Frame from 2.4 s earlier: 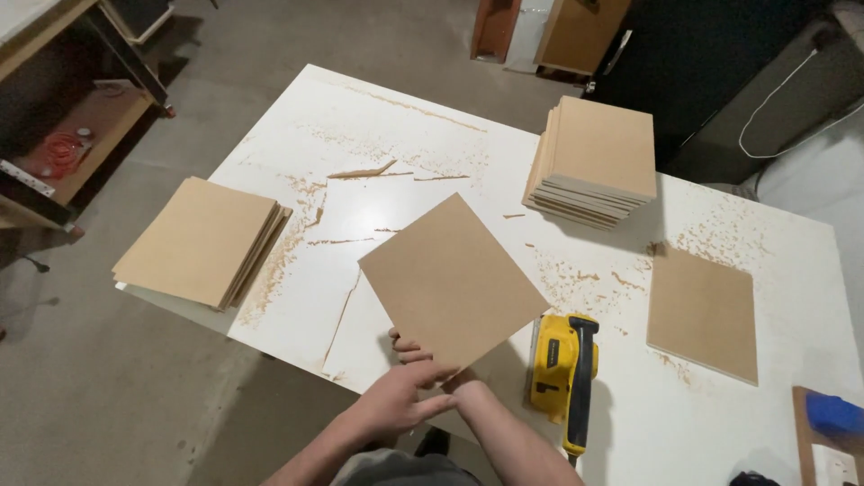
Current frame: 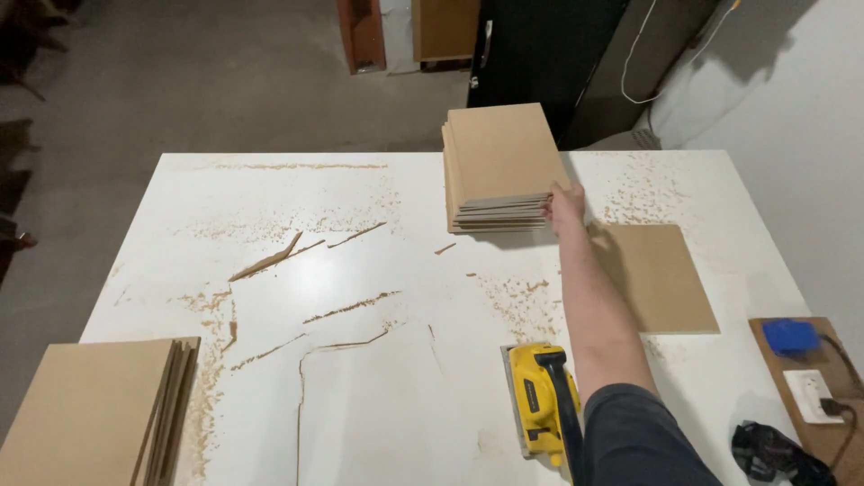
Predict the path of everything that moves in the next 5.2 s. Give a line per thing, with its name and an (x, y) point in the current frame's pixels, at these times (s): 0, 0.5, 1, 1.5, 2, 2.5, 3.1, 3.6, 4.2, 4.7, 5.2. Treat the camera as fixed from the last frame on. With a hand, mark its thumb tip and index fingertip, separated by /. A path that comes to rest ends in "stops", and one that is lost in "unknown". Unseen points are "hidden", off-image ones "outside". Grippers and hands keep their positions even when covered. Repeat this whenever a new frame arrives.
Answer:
square MDF board: (506, 151) (500, 152) (442, 215) (374, 473) (378, 421) (376, 411) (375, 403) (374, 405) (364, 408) (347, 424) (348, 421)
yellow and black electric sander: (544, 402) (544, 402) (544, 402) (544, 402) (544, 402) (544, 402) (541, 398) (424, 408) (400, 400) (373, 375) (368, 370)
right hand: (556, 182)/(576, 182) (534, 191)/(549, 200) (472, 273)/(476, 272) outside (430, 485)/(439, 465) (433, 470)/(436, 458) (523, 450)/(545, 448) (398, 470)/(448, 434) (351, 411)/(392, 381) (326, 395)/(354, 365) (319, 392)/(348, 360)

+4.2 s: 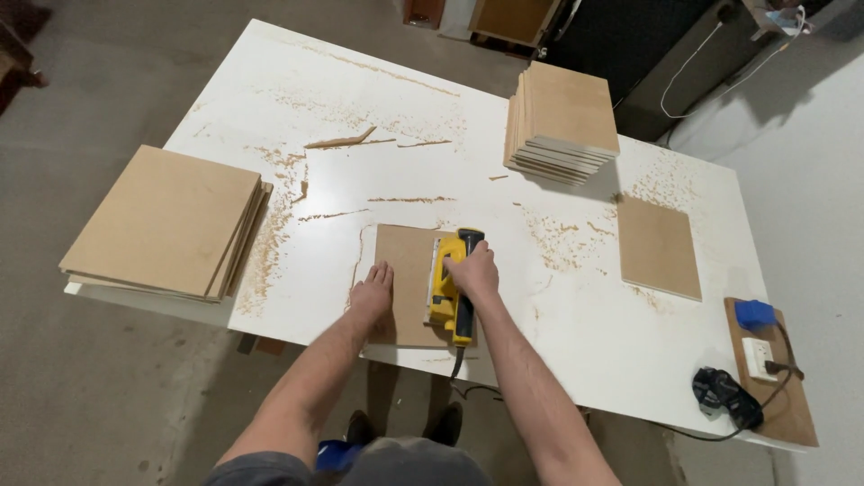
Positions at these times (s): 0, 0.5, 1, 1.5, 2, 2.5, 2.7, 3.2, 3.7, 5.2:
yellow and black electric sander: (454, 283) (435, 258) (431, 253) (426, 257) (454, 246) (465, 273) (471, 290) (448, 310) (424, 274) (471, 312)
left hand: (383, 294)/(391, 269) (378, 294)/(390, 266) (378, 295)/(391, 265) (380, 296)/(391, 266) (379, 297)/(390, 268) (381, 295)/(390, 267) (380, 295)/(390, 268) (381, 292)/(390, 268) (381, 294)/(390, 270) (392, 314)/(397, 273)
right hand: (443, 259)/(475, 248) (425, 242)/(445, 229) (419, 239)/(441, 224) (414, 242)/(436, 227) (439, 233)/(467, 221) (453, 260)/(477, 245) (457, 280)/(480, 265) (434, 301)/(456, 286) (410, 260)/(435, 247) (460, 306)/(483, 287)

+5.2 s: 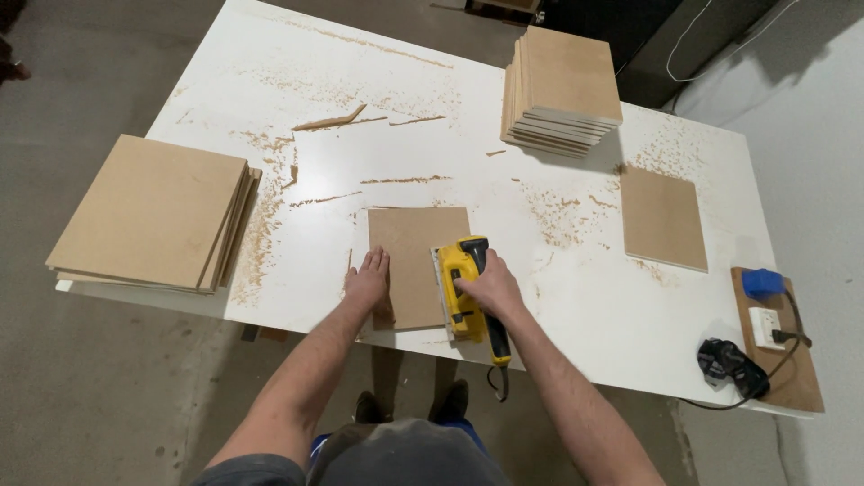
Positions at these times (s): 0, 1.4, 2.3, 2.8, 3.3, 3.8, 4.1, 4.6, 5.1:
yellow and black electric sander: (467, 292) (443, 212) (474, 301) (471, 257) (454, 237) (444, 301) (433, 256) (419, 235) (426, 298)
left hand: (387, 297)/(390, 254) (389, 302)/(389, 257) (383, 291)/(393, 259) (383, 293)/(394, 260) (386, 316)/(385, 259) (376, 287)/(388, 255) (376, 289)/(385, 255) (380, 297)/(385, 254) (372, 280)/(388, 253)
right hand: (452, 287)/(476, 266) (435, 195)/(461, 180) (461, 294)/(484, 275) (457, 246)/(485, 229) (437, 227)/(467, 208) (428, 293)/(451, 274) (417, 245)/(444, 227) (402, 224)/(431, 203) (408, 289)/(433, 269)

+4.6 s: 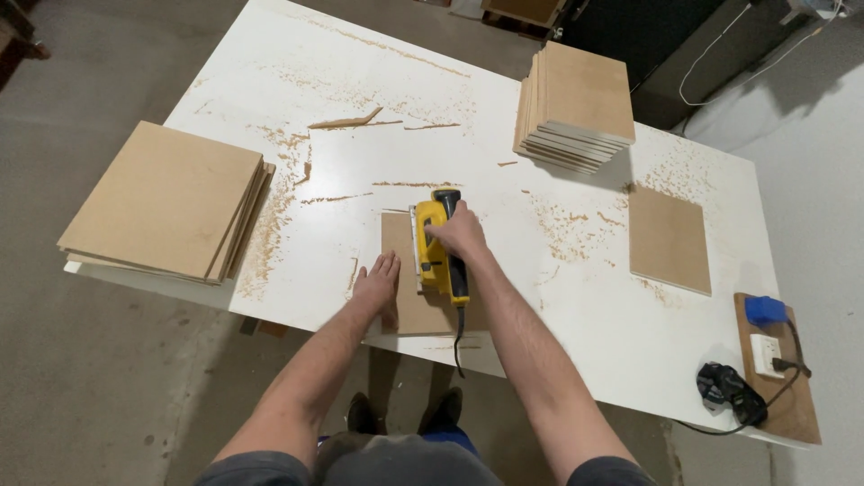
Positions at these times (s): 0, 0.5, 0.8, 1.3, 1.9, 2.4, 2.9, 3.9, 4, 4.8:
square MDF board: (433, 273) (436, 273) (434, 274) (435, 270) (461, 276) (473, 281) (476, 277) (468, 273) stops
yellow and black electric sander: (439, 244) (443, 307) (435, 255) (436, 249) (449, 290) (451, 264) (450, 268) (420, 249) (424, 264) (409, 240)
left hand: (394, 302)/(401, 259) (388, 285)/(404, 259) (387, 285)/(403, 258) (393, 307)/(403, 257) (494, 265)/(450, 238) (470, 225)/(435, 202) (461, 229)/(435, 208) (428, 209)/(403, 190) (432, 224)/(407, 205) (415, 198)/(388, 181)
right hand: (423, 232)/(452, 213) (426, 297)/(451, 279) (418, 243)/(445, 228) (418, 234)/(447, 220) (486, 270)/(478, 271) (485, 292)/(484, 273) (484, 289)/(484, 269) (476, 287)/(481, 268) stops

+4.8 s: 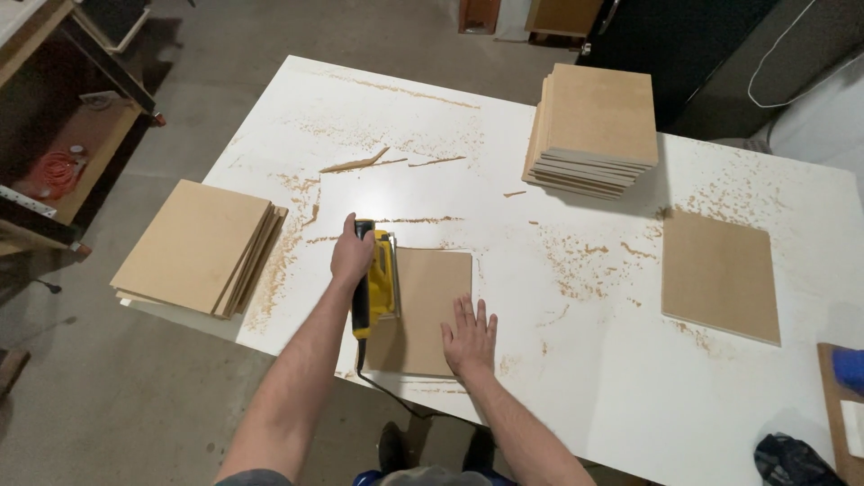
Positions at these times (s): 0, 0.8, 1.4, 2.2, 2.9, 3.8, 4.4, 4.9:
yellow and black electric sander: (374, 274) (417, 264) (370, 265) (400, 334) (359, 343) (396, 268) (396, 265) (362, 285)
left hand: (376, 233)/(356, 216) (428, 225)/(411, 204) (374, 225)/(355, 208) (408, 295)/(392, 272) (367, 305)/(350, 283) (412, 232)/(399, 209) (410, 230)/(396, 208) (368, 245)/(350, 226)

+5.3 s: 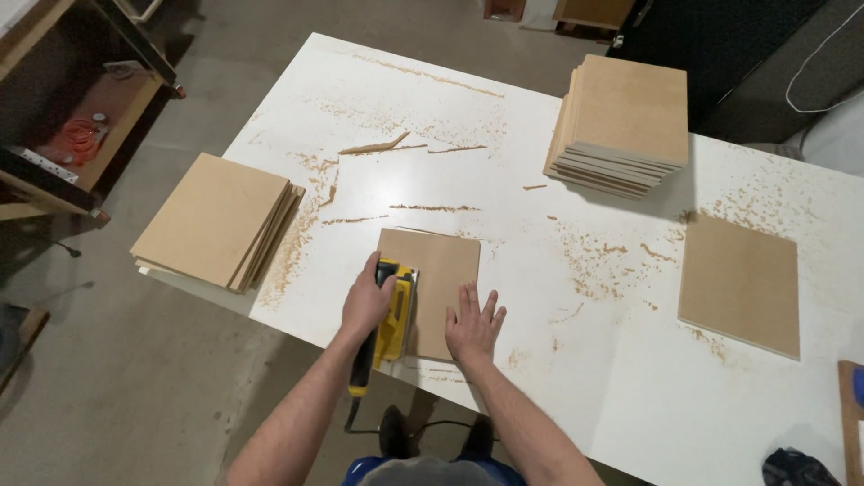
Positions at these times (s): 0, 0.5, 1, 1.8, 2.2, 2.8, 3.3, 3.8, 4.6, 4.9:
yellow and black electric sander: (385, 317) (409, 330) (369, 292) (425, 265) (427, 303) (433, 315) (412, 337) (456, 284) (400, 251) (441, 256)
left hand: (397, 277)/(379, 254) (418, 291)/(399, 269) (377, 251)/(358, 232) (443, 230)/(429, 207) (449, 264)/(432, 239) (380, 355)/(377, 296) stops
right hand: (449, 310)/(462, 289) (448, 310)/(461, 289) (449, 310)/(462, 289) (457, 310)/(467, 292) (467, 303)/(476, 290) (417, 320)/(461, 277) (399, 336)/(435, 296) (443, 268)/(479, 247) (382, 240)/(411, 215) (424, 243)/(456, 217)

